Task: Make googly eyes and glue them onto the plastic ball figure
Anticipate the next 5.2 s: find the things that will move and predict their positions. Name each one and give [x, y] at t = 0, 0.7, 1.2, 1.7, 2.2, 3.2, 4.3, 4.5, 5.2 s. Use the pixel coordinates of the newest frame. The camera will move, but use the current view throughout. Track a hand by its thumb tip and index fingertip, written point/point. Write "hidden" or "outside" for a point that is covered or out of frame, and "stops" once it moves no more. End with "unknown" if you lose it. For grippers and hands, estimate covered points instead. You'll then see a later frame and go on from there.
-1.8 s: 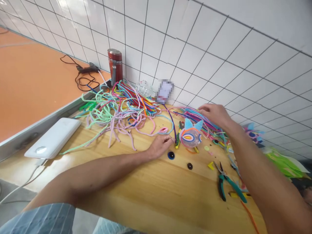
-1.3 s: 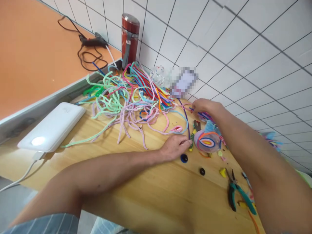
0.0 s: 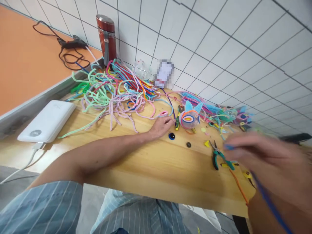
dark blue pipe cleaner: [189, 85] [220, 169] [210, 160] [214, 161] [214, 163] [207, 164] [214, 169] [221, 171] [200, 168]
left hand: [175, 121]/[169, 128] [177, 159]/[176, 160] [173, 158]/[171, 162] [183, 154]/[176, 155] [186, 145]/[177, 146] [171, 157]/[172, 158] [188, 149]/[178, 148] [188, 157]/[180, 154] [193, 176]/[183, 170]

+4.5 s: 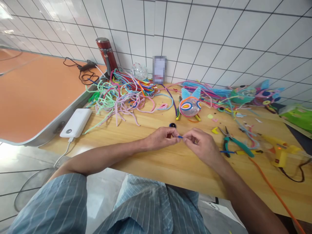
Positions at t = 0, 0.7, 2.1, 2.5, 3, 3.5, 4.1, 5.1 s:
dark blue pipe cleaner: [220, 151] [195, 150] [214, 158] [217, 165] [177, 136] [176, 137] [176, 138] [219, 165]
left hand: [183, 140]/[177, 140] [185, 155]/[179, 154] [172, 143]/[176, 139] [173, 140]/[176, 138] [173, 137]/[177, 135] [172, 139]/[176, 139] [172, 140]/[176, 139] [172, 139]/[174, 141]
right hand: [185, 138]/[184, 141] [187, 147]/[185, 153] [177, 141]/[177, 144] stops

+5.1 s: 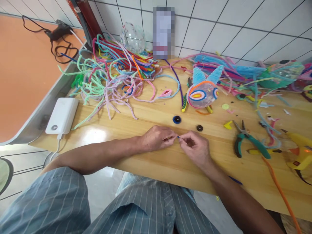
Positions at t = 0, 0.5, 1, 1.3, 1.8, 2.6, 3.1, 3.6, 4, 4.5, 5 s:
dark blue pipe cleaner: [231, 178] [228, 180] [220, 151] [218, 162] [189, 169] [191, 176] [187, 163] [189, 161] [190, 160] [182, 160] [189, 174]
left hand: [174, 139]/[177, 140] [175, 136]/[176, 138] [175, 143]/[172, 143] [177, 138]/[173, 137] [176, 131]/[174, 133] [174, 137]/[174, 140] [177, 131]/[174, 133] [175, 144]/[172, 147] [175, 131]/[171, 133] [175, 128]/[173, 130] [177, 141]/[174, 140]
right hand: [181, 139]/[179, 143] [179, 138]/[178, 141] [180, 137]/[181, 143] [181, 136]/[179, 140] [178, 136]/[179, 139] [179, 139]/[178, 143] [176, 135]/[176, 138] [180, 143]/[179, 145] [176, 131]/[178, 136] [174, 133]/[176, 138] [177, 141]/[179, 143]

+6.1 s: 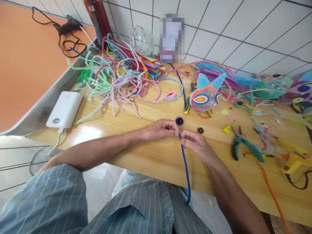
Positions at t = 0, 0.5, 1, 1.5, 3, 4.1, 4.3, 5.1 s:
dark blue pipe cleaner: [187, 169] [185, 171] [193, 176] [182, 171] [196, 159] [198, 160] [203, 163] [203, 169]
left hand: [181, 136]/[177, 136] [181, 134]/[176, 135] [184, 144]/[177, 143] [182, 138]/[176, 138] [179, 143]/[176, 147] [178, 131]/[174, 133] [180, 136]/[175, 136] [197, 124]/[189, 129]
right hand: [180, 140]/[184, 144] [177, 137]/[181, 142] [180, 146]/[185, 149] [178, 142]/[182, 145] [184, 134]/[184, 134] [182, 137]/[181, 136] [181, 138]/[181, 138] [193, 130]/[194, 137]

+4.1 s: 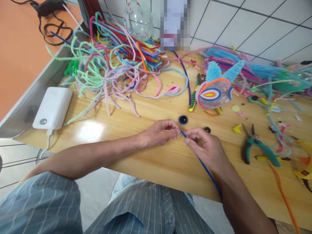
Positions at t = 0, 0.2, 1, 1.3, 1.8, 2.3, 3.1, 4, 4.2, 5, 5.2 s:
dark blue pipe cleaner: [205, 167] [212, 173] [212, 182] [237, 173] [240, 155] [257, 157] [213, 145] [260, 144] [261, 147] [262, 166] [259, 170]
left hand: [182, 133]/[177, 134] [184, 139]/[178, 138] [208, 128]/[196, 133] [219, 131]/[207, 130] [264, 94]/[232, 104] [273, 84]/[228, 105] [257, 87]/[222, 102] [258, 110]/[232, 106] [258, 102]/[234, 104] [258, 108]/[233, 108] [261, 113]/[228, 110]
right hand: [186, 139]/[184, 137] [184, 140]/[184, 140] [201, 134]/[202, 141] [215, 137]/[218, 144] [234, 105]/[238, 118] [234, 105]/[236, 117] [222, 104]/[220, 118] [235, 107]/[237, 117] [237, 105]/[238, 114] [231, 109]/[235, 119] [230, 112]/[233, 121]

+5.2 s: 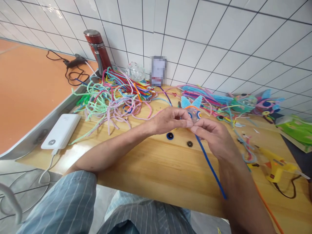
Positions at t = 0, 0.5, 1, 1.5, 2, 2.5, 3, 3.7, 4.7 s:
dark blue pipe cleaner: [209, 162] [180, 149] [203, 157] [196, 149] [193, 155] [191, 151] [180, 151] [204, 161] [187, 139]
left hand: [198, 127]/[189, 127] [193, 115]/[184, 124] [194, 129]/[191, 128] [198, 123]/[189, 123] [198, 118]/[193, 123] [199, 121]/[189, 125] [195, 116]/[188, 126] [198, 130]/[192, 130] [194, 118]/[189, 124]
right hand: [191, 128]/[195, 134] [185, 123]/[186, 131] [191, 129]/[199, 137] [191, 125]/[196, 132] [191, 127]/[198, 136] [190, 126]/[195, 134] [186, 125]/[191, 135] [192, 131]/[200, 139] [191, 123]/[190, 129]

